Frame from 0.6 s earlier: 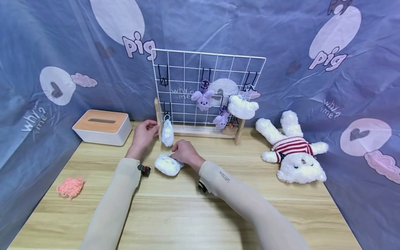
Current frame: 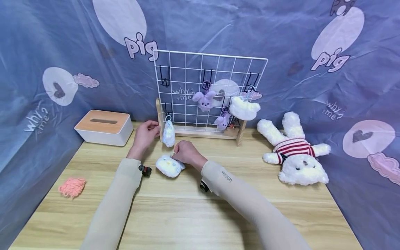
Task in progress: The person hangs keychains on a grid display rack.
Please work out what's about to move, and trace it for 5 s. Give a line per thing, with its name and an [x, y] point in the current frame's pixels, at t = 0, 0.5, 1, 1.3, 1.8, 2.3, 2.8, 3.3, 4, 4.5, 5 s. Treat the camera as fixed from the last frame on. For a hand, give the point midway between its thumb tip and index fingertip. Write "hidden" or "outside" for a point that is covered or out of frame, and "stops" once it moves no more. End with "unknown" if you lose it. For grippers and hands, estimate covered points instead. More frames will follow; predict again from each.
white plush cat-head keychain: [169, 166] [169, 167] [168, 167] [166, 167] [167, 163] [167, 157] [165, 144] [162, 134] [162, 118] [162, 110] [164, 107]
right hand: [178, 157] [175, 155] [174, 149] [173, 149] [170, 147] [168, 142] [164, 129] [160, 116] [163, 95] [163, 86] [166, 83]

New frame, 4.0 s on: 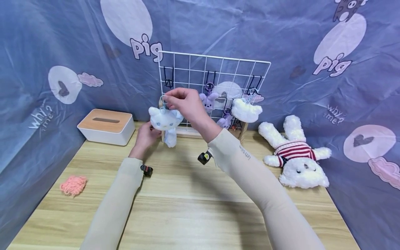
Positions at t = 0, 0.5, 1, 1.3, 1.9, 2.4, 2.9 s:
white plush cat-head keychain: [165, 119] [166, 111] [168, 107] [166, 107] [168, 105] stops
right hand: [167, 96] [168, 87] [170, 84] [168, 82] [170, 80] stops

